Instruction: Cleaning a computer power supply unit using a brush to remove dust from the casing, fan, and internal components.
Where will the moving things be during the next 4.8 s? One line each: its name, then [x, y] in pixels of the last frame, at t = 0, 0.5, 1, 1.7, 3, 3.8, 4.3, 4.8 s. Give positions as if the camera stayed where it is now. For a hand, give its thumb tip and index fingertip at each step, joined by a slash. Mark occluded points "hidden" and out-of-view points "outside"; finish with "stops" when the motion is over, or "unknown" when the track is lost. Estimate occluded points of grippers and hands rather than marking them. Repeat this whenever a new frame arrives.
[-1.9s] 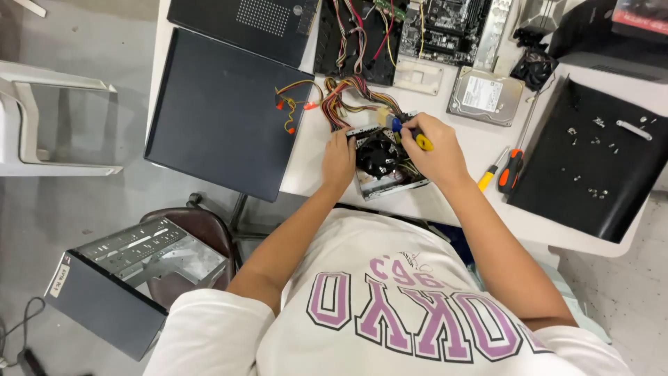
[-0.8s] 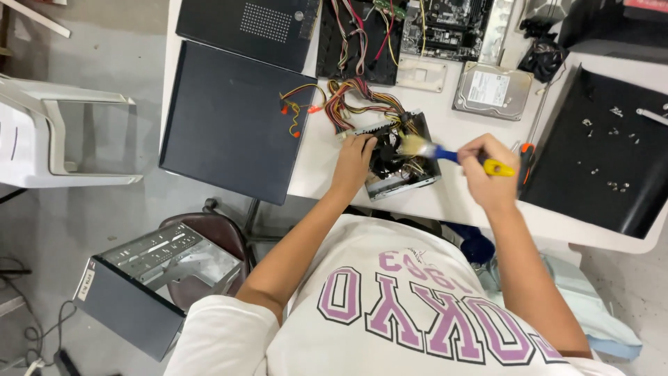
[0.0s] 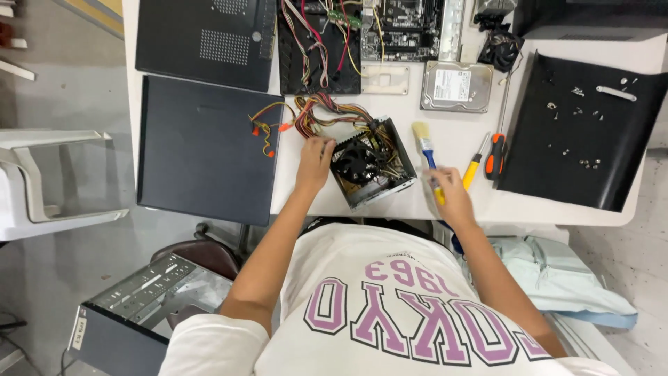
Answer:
blue and yellow paintbrush: [430, 160] [425, 147] stops
open power supply with fan and wires: [371, 163] [361, 168] [360, 166] [361, 165] [360, 163] [337, 175] [387, 153] [364, 165]
grey metal power supply cover: hidden hidden hidden hidden [327, 179] [305, 192] [348, 181] [225, 202]
left hand: [332, 140]/[333, 140] [329, 155]/[320, 156] [325, 158]/[318, 160] [324, 156]/[326, 159] [327, 163]/[317, 153] [284, 158]/[296, 151] [326, 193]/[323, 188] [211, 238]/[211, 246]
right hand: [434, 193]/[429, 172] [376, 211]/[345, 153] [377, 197]/[332, 164] [374, 197]/[331, 156] [374, 200]/[339, 144] [348, 221]/[298, 171] [404, 208]/[374, 137] [380, 223]/[345, 157]

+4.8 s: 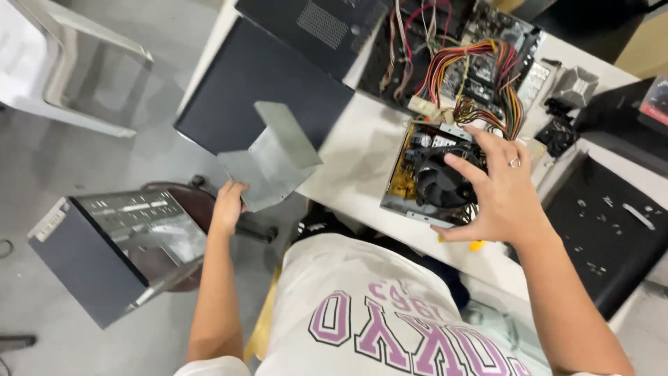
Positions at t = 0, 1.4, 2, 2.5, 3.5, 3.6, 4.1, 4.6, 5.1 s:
blue and yellow paintbrush: [461, 189] [461, 189] [458, 195] [552, 199] [434, 178] [406, 177] [415, 184] [407, 197] [404, 204]
open power supply with fan and wires: [435, 175] [273, 123] stops
grey metal power supply cover: [271, 159] [248, 62] [405, 166] [440, 158] [415, 179] [417, 178] [419, 170] [417, 173] [410, 177]
left hand: [244, 186]/[240, 193] [204, 88]/[205, 62] [385, 160]/[367, 154] [417, 155]/[401, 134] [388, 183]/[379, 162] [387, 178]/[379, 161] [400, 163]/[383, 150] [390, 166]/[379, 144] [376, 192]/[379, 163]
right hand: [434, 230]/[445, 155] [291, 164]/[303, 123] [444, 213]/[457, 209] [561, 254]/[565, 229] [432, 186]/[436, 176] [400, 187]/[405, 174] [414, 193]/[416, 182] [402, 226]/[409, 205] [405, 214]/[405, 204]

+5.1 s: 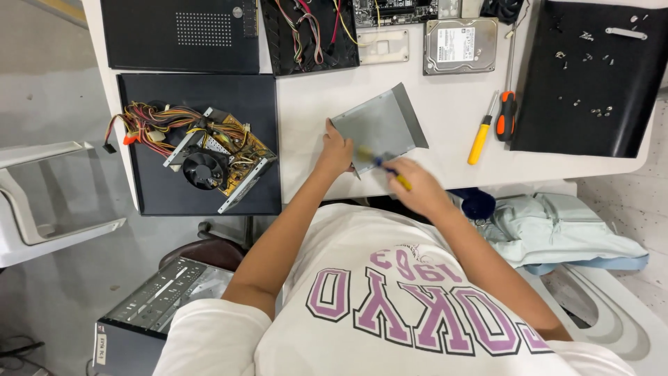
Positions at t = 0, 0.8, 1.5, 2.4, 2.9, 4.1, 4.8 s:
blue and yellow paintbrush: [383, 166] [410, 164] [380, 159] [359, 180] [358, 150] [358, 133] [370, 130]
grey metal power supply cover: [378, 128] [377, 131] [371, 134] [369, 135] [364, 132] [372, 122] [372, 126]
left hand: [353, 164]/[341, 134] [357, 162]/[327, 126] [344, 136]/[326, 116] [335, 127]/[323, 115] [452, 257]/[457, 205] [342, 125]/[331, 101] [336, 131]/[323, 106]
right hand: [388, 177]/[384, 166] [405, 183]/[405, 174] [383, 155]/[378, 150] [364, 169]/[359, 166] [365, 148]/[363, 148] [361, 147]/[353, 136] [373, 144]/[369, 137]

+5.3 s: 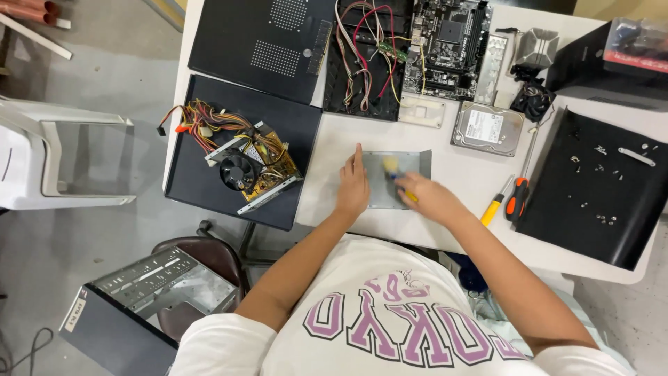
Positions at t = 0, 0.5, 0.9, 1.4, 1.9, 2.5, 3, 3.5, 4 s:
blue and yellow paintbrush: [399, 181] [410, 205] [414, 189] [397, 200] [475, 181] [470, 143] [444, 150] [411, 196] [386, 182]
grey metal power supply cover: [395, 178] [395, 179] [393, 179] [392, 177] [402, 173] [412, 158] [408, 167] [428, 151] [424, 149]
left hand: [362, 172]/[358, 146] [364, 172]/[359, 147] [363, 173]/[358, 146] [362, 168]/[355, 151] [366, 194]/[354, 168] [386, 186]/[362, 155] [404, 181]/[417, 131] [415, 175]/[446, 128] [414, 172]/[447, 126]
right hand: [400, 193]/[397, 184] [411, 216]/[407, 209] [413, 206]/[413, 203] [396, 203]/[393, 200] [479, 194]/[486, 190] [450, 162]/[458, 166] [437, 166]/[440, 172] [413, 197]/[407, 187] [381, 183]/[378, 177]

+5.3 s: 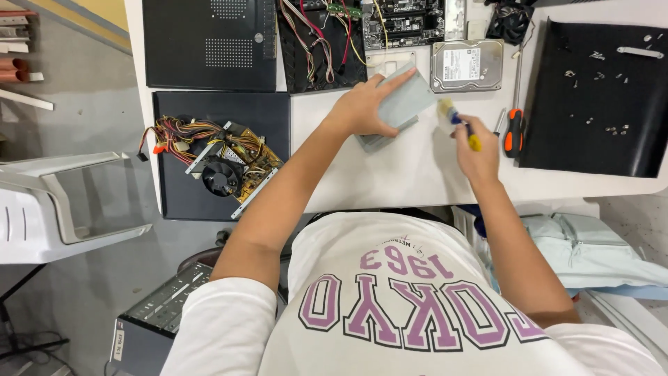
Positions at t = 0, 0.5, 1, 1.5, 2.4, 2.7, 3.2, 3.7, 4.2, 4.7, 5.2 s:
blue and yellow paintbrush: [459, 123] [460, 150] [434, 120] [400, 162] [431, 145] [390, 185] [450, 160] [425, 146] [396, 179] [473, 139] [409, 191]
grey metal power supply cover: [400, 104] [400, 102] [376, 130] [383, 127] [386, 128] [387, 129] [386, 141] stops
left hand: [395, 134]/[413, 69] [390, 149]/[339, 95] [368, 152]/[370, 100] [377, 157]/[356, 103] [376, 166]/[362, 110] [377, 167]/[363, 110] [381, 183]/[352, 132] [383, 187]/[352, 137] [383, 185]/[355, 139] [383, 183]/[357, 138] [378, 184]/[354, 137]
right hand: [462, 127]/[457, 118] [453, 121]/[453, 102] [403, 128]/[384, 123] [390, 161]/[390, 159] [429, 146]/[428, 142] [387, 188]/[382, 185] [445, 160]/[443, 151] [412, 145]/[414, 139] [401, 195]/[398, 188] [466, 136]/[465, 138] [400, 186]/[398, 189]

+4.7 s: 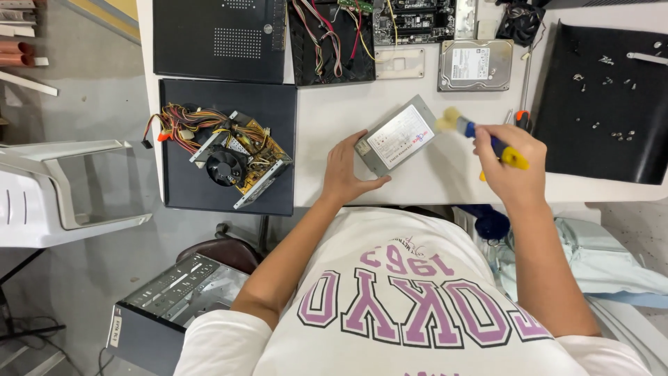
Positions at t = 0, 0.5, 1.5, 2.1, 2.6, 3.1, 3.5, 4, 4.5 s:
blue and yellow paintbrush: [482, 136] [416, 185] [515, 123] [559, 127] [559, 122] [419, 136] [384, 114] [376, 128] [379, 134]
grey metal power supply cover: [397, 137] [397, 135] [395, 136] [387, 129] [396, 137] [382, 136] [389, 133] stops
left hand: [389, 179]/[364, 132] [383, 179]/[362, 132] [323, 151]/[353, 164] [339, 119]/[363, 128] [362, 149]/[358, 137] [356, 147]/[341, 134] [356, 145]/[350, 135] [357, 142]/[359, 135] [357, 142]/[358, 134]
right hand: [474, 133]/[473, 135] [407, 180]/[405, 183] [514, 110]/[504, 113] [565, 116]/[554, 116] [562, 122]/[561, 109] [414, 146]/[412, 131] [379, 118]/[373, 110] [374, 133]/[370, 129] [378, 137]/[371, 134]

